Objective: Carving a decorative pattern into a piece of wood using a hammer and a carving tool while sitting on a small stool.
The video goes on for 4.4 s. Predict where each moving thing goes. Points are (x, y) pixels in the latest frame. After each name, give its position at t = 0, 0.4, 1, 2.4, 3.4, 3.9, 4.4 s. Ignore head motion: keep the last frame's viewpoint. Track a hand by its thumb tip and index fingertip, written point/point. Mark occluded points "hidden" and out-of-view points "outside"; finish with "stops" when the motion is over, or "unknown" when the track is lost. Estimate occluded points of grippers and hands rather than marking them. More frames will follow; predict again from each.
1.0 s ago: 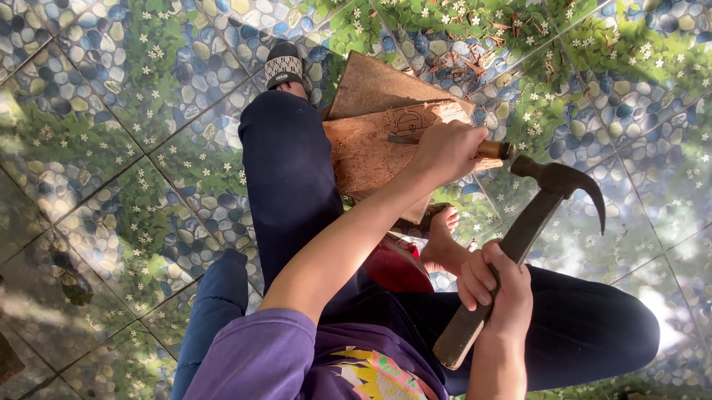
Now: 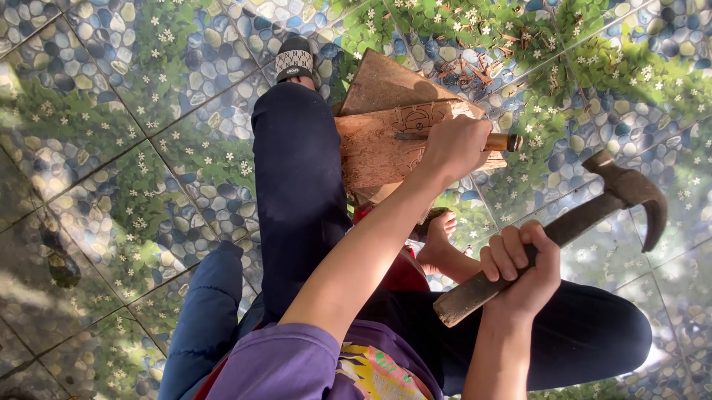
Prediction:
claw hammer: (565, 228) (632, 332) (586, 219) (534, 207) (599, 240) (602, 210) (510, 151)
wooden-handled carving chisel: (467, 140) (466, 142) (463, 135) (458, 132) (458, 136) (464, 158) (456, 150)
left hand: (478, 147)/(476, 150) (479, 149)/(476, 151) (473, 141)/(475, 142) (472, 142)/(471, 141) (470, 142)/(468, 144) (472, 166)/(471, 167) (478, 144)/(469, 152)
right hand: (533, 231)/(526, 242) (624, 265)/(621, 282) (548, 234)/(552, 248) (501, 219)/(499, 231) (561, 246)/(560, 247) (574, 206)/(566, 219) (481, 162)/(477, 185)

